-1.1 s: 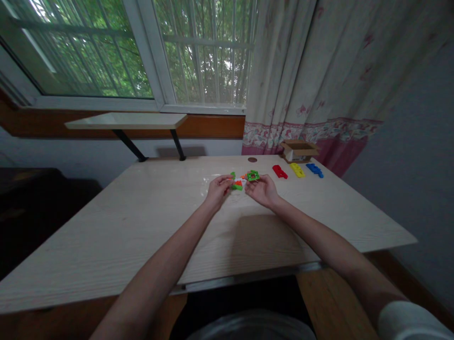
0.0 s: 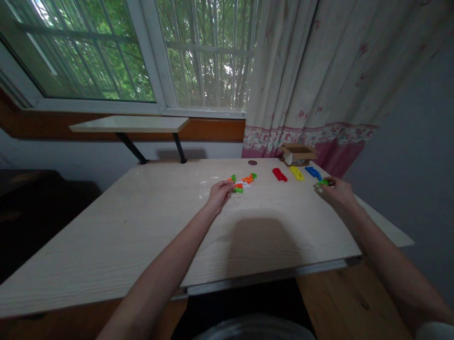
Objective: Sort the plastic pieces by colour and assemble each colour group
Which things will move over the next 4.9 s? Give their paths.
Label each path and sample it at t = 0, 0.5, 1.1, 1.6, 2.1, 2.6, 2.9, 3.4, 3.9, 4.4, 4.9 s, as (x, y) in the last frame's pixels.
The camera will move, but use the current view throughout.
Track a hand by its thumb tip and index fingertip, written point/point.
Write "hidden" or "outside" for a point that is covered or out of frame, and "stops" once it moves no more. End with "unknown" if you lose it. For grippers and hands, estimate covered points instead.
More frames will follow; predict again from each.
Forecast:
green plastic piece: (323, 182) (332, 191) stops
green plastic piece: (238, 191) (238, 191) (238, 191) (238, 191) (238, 191) (238, 191) (241, 194) (247, 190) (249, 188) (245, 186) (248, 185)
left hand: (235, 186)/(233, 184) (235, 186)/(233, 184) (235, 186)/(233, 185) (233, 185)/(232, 184) (230, 184)/(229, 183) (228, 184)/(228, 182) (227, 185)/(228, 182) (237, 186)/(236, 183) (245, 191)/(244, 185) (242, 186)/(241, 183) (244, 186)/(242, 181)
right hand: (321, 185)/(322, 181) (328, 193)/(334, 186) (329, 192)/(337, 186) (325, 191)/(337, 182) (265, 188)/(262, 181) (240, 184)/(236, 182) (244, 198)/(240, 192) (249, 192)/(246, 189) (253, 184)/(248, 189) stops

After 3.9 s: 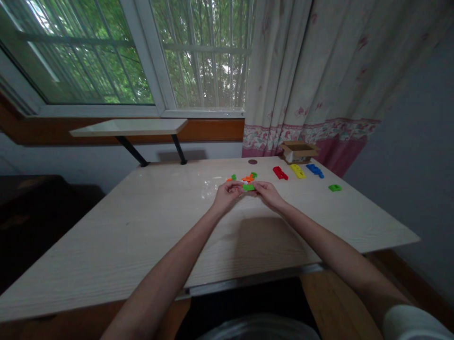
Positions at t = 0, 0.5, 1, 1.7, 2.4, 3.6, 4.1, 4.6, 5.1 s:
right hand: (253, 183)/(247, 188) (249, 186)/(247, 188) (250, 185)/(248, 188) (250, 186)/(248, 189) (250, 186)/(248, 183) (251, 186)/(249, 180) (249, 187)/(247, 181) (249, 188)/(247, 181) (246, 191)/(246, 184)

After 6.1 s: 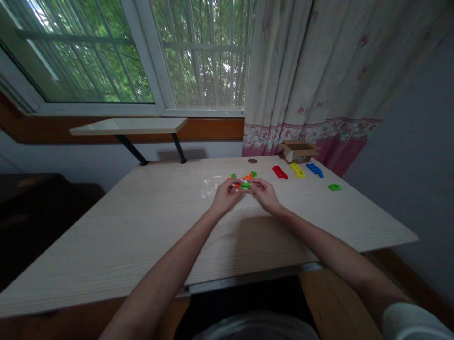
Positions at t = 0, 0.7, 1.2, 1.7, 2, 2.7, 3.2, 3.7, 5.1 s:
green plastic piece: (245, 186) (247, 184) (251, 186) (326, 184) (331, 186) (339, 190) stops
left hand: (245, 191)/(243, 183) (243, 188)/(241, 184) (243, 190)/(243, 185) (234, 187)/(236, 186) (234, 187)/(236, 186) (236, 188)/(237, 187) (237, 189)/(239, 187) (238, 189)/(239, 188) (225, 186)/(228, 184)
right hand: (250, 185)/(247, 183) (248, 188)/(247, 182) (253, 189)/(250, 184) (329, 185)/(326, 185) unknown

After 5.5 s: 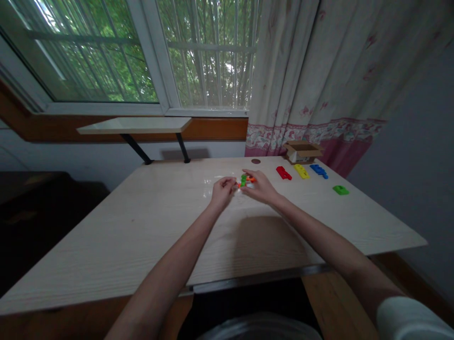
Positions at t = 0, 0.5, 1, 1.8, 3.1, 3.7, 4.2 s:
left hand: (236, 180)/(236, 182) (245, 185)/(244, 186) (245, 184)/(242, 183) (242, 183)/(240, 180) stops
right hand: (242, 189)/(241, 170) (244, 193)/(243, 177) (248, 186)/(247, 181) (251, 182)/(249, 179) (249, 184)/(248, 179) (248, 185)/(246, 180) (250, 182)/(248, 177)

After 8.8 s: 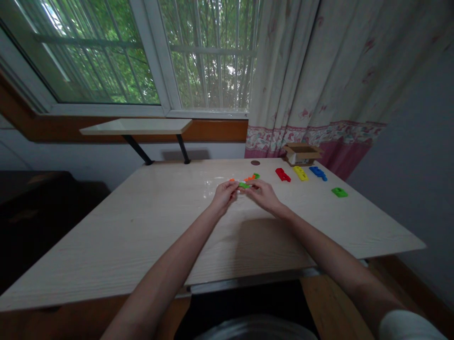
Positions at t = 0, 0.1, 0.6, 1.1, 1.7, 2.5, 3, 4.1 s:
green plastic piece: (244, 185) (246, 182) (253, 179) (251, 179) (308, 187) (351, 202) (346, 197) (341, 197)
right hand: (246, 190)/(245, 184) (247, 187)/(246, 183) (254, 179)/(251, 179) (251, 183)/(251, 182) (312, 186)/(313, 188) (353, 207)/(347, 203) (343, 200)/(350, 203) (334, 190)/(343, 187)

